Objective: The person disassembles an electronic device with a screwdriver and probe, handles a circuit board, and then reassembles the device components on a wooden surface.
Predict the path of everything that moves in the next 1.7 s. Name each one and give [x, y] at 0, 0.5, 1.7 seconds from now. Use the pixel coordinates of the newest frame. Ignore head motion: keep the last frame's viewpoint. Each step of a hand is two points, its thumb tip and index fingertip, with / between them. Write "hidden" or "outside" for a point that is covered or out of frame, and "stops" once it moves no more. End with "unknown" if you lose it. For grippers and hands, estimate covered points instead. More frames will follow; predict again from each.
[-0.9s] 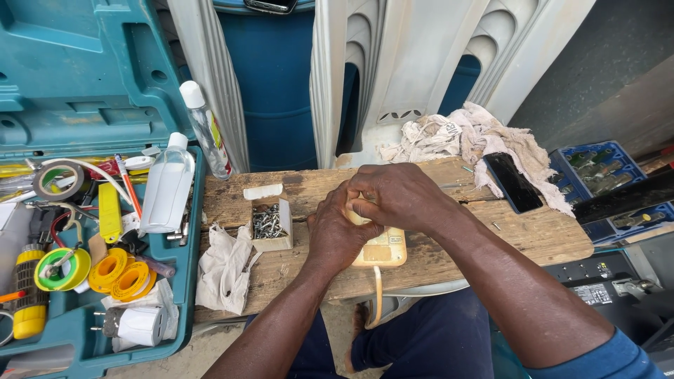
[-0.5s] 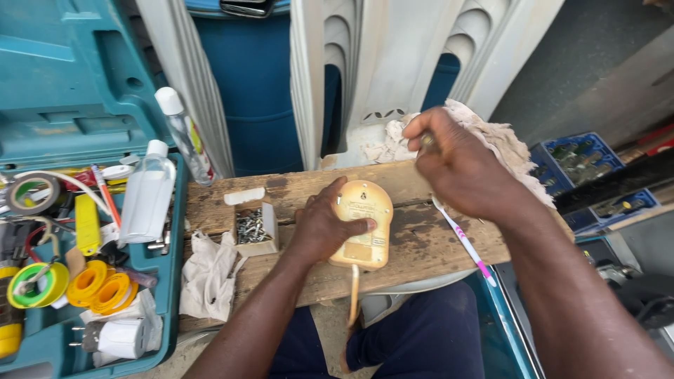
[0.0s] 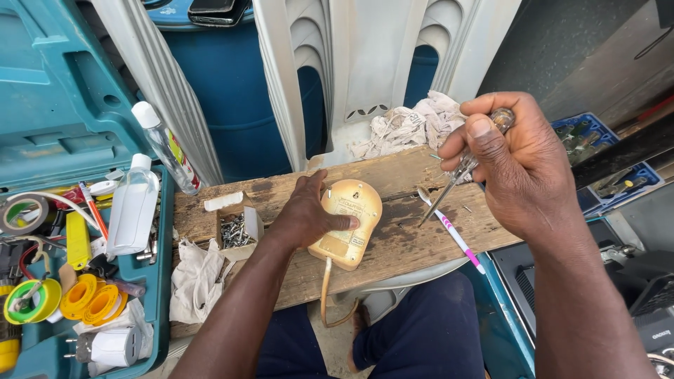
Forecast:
clear-handled screwdriver: [469, 160] [483, 162] [349, 137]
right hand: [478, 123]/[466, 112] [503, 135]/[501, 102] [348, 126]/[352, 78]

